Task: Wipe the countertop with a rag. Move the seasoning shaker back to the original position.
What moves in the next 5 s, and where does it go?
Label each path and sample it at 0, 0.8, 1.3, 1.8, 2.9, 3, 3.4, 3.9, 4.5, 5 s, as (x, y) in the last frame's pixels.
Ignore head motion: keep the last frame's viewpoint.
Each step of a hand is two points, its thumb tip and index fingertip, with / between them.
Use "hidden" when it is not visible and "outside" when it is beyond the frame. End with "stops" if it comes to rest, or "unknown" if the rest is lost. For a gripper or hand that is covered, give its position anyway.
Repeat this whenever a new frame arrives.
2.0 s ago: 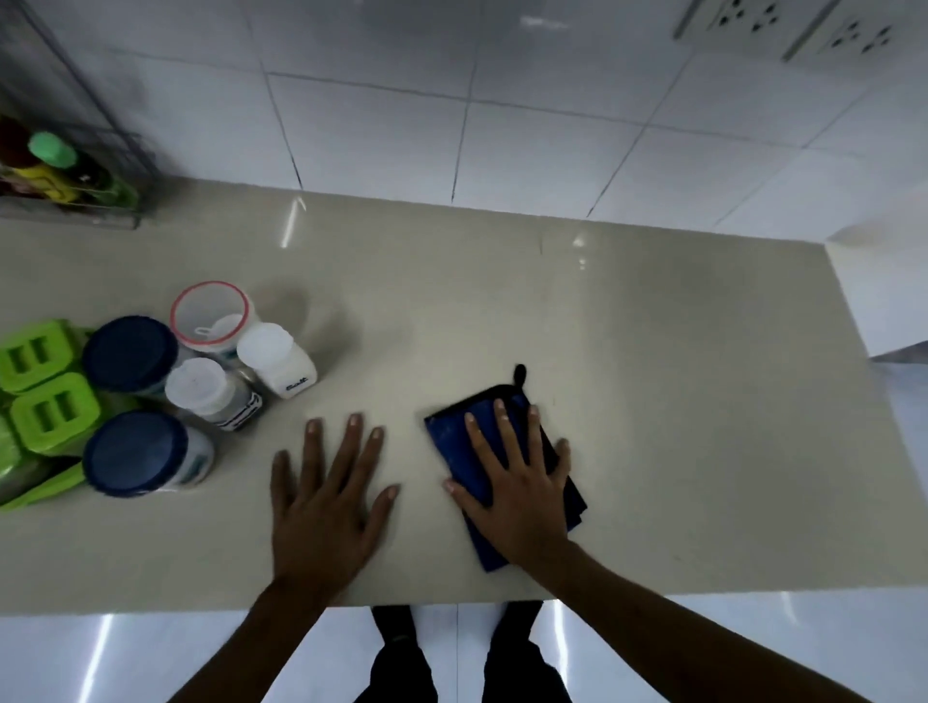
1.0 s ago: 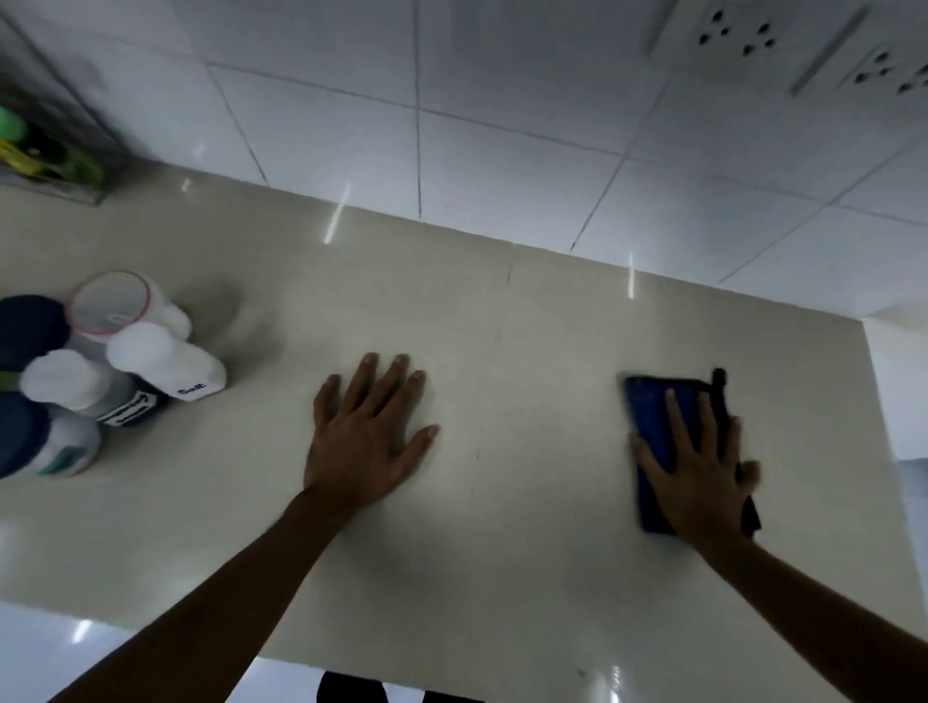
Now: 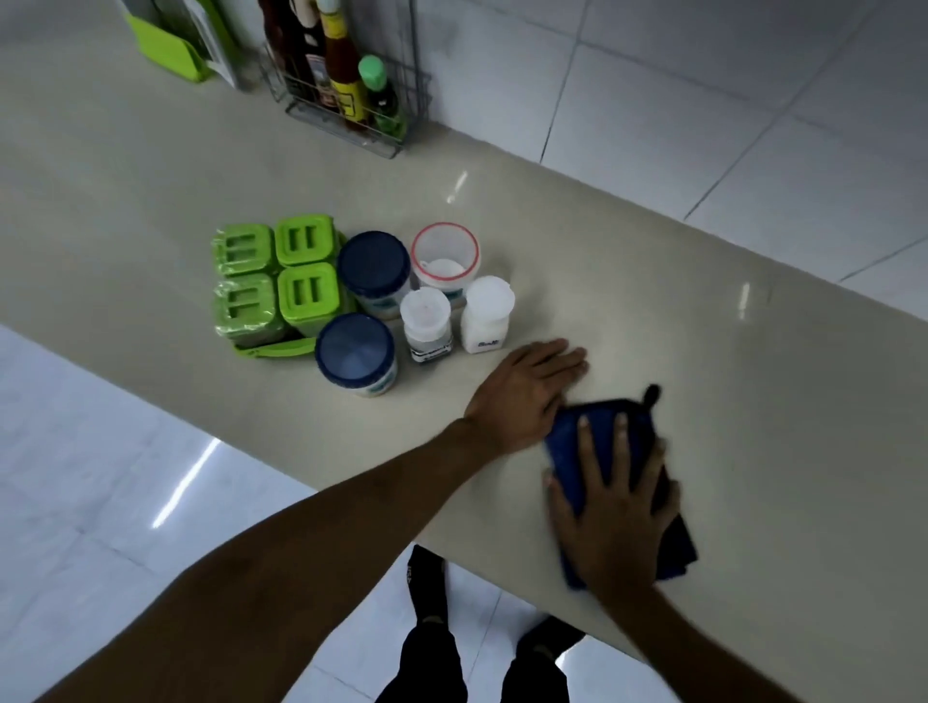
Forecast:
dark blue rag: (619, 490) (700, 607) (706, 583) (678, 549) stops
green four-box seasoning caddy: (277, 286) (277, 286) (277, 286) (277, 286) (249, 258) (226, 220) (432, 104) (805, 322) (811, 296) (803, 291)
left hand: (554, 388)/(577, 362) (619, 423)/(618, 371) (601, 452)/(603, 405) (469, 433)/(478, 413) (245, 259)/(224, 217) (217, 216)/(196, 168) (446, 77)/(431, 14) (886, 339)/(826, 266) (770, 329)/(803, 263) (688, 274)/(704, 260)
right hand: (551, 482)/(588, 430) (692, 668)/(663, 587) (674, 653)/(643, 562) (365, 288)/(365, 270) (253, 318)/(249, 174) (229, 287)/(231, 126) (441, 210)/outside (796, 388)/(877, 259) (836, 361)/(867, 274) (757, 316)/(766, 264)

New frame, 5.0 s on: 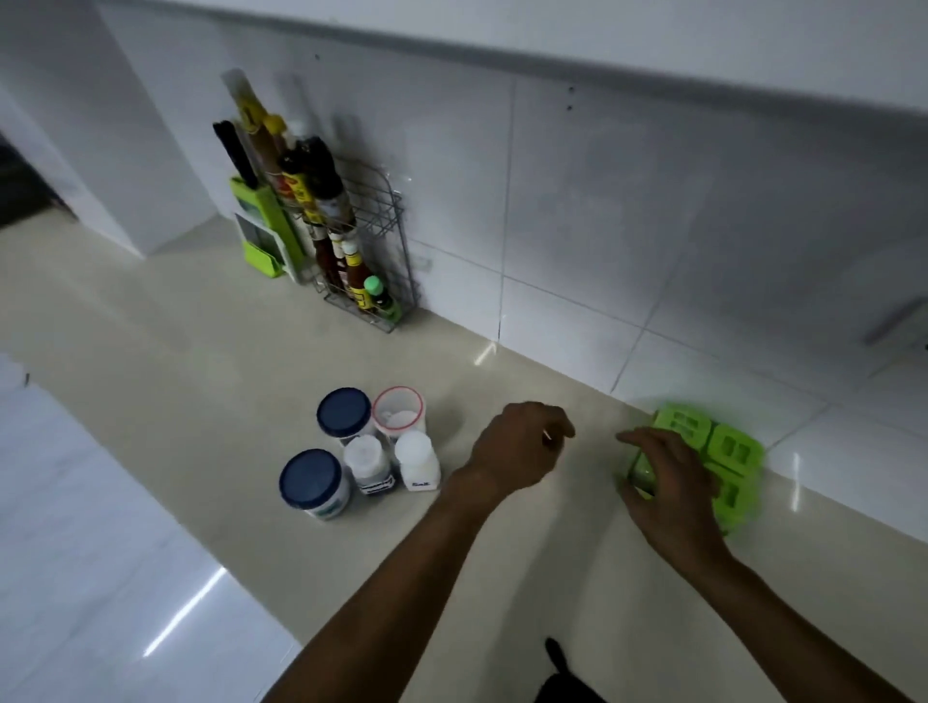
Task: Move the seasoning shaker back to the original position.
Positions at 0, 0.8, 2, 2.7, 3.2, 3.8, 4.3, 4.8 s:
jar with navy lid: (347, 415) (367, 398) (815, 515) (795, 474) stops
clear jar with red rim: (399, 412) (391, 401) (854, 558) (855, 507) stops
jar with navy lid: (315, 484) (315, 484) (315, 484) (315, 484) (315, 484) (328, 481) (357, 542) (834, 672)
shaker with black label: (370, 465) (370, 465) (370, 465) (370, 465) (370, 465) (359, 465) (429, 516) (910, 690)
left hand: (552, 444)/(566, 434) (362, 427)/(376, 382) (823, 552)/(829, 513) (783, 531)/(817, 477) (595, 500)/(600, 483) (325, 519)/(323, 450) (374, 561)/(391, 508) (810, 693)/(842, 644)
right hand: (618, 484)/(615, 442) (377, 427)/(388, 384) (860, 584)/(890, 535) (844, 559)/(867, 503) (610, 517)/(612, 480) (353, 483)/(340, 440) (415, 501)/(419, 457) (903, 687)/(890, 631)

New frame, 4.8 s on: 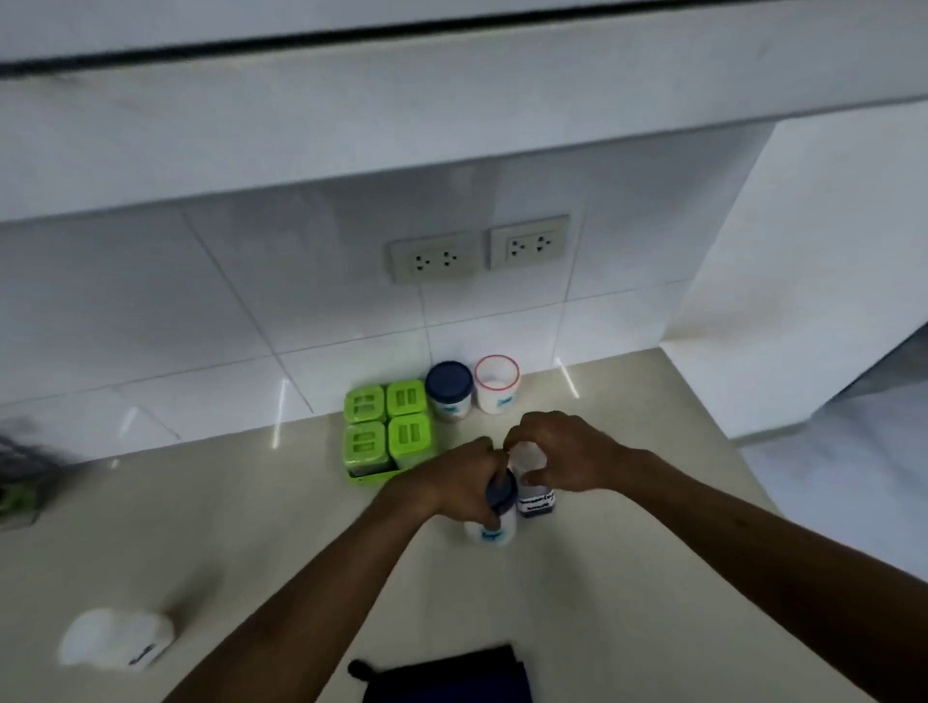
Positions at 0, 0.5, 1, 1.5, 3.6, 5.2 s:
jar with navy lid: (493, 507) (539, 409) (554, 369) (549, 369) stops
shaker with black label: (532, 480) (579, 410) (583, 386) (579, 368) stops
white salt shaker: (116, 639) hidden hidden hidden (563, 496) (611, 353)
left hand: (493, 532)/(493, 485) (535, 438)/(540, 395) (558, 393)/(548, 359) (536, 392)/(547, 355) unknown
right hand: (524, 483)/(510, 453) (588, 408)/(576, 382) (592, 381)/(584, 355) (590, 365)/(578, 340) (560, 499)/(557, 468) (617, 359)/(606, 336)

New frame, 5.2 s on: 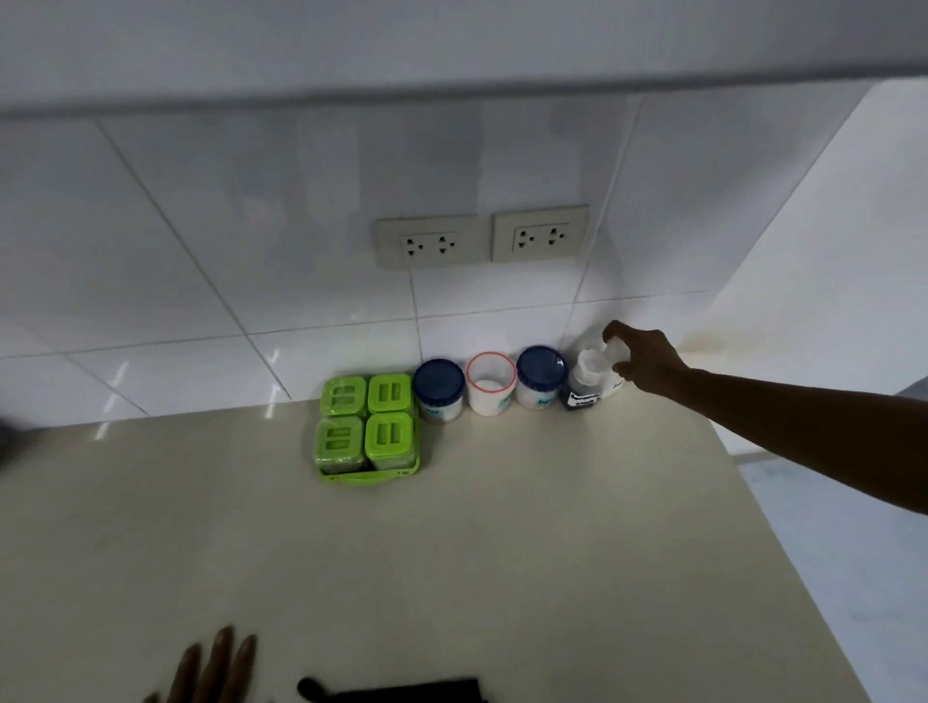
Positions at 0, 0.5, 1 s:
right hand: (623, 371)/(614, 345) (614, 377)/(610, 346) (586, 380)/(590, 350)

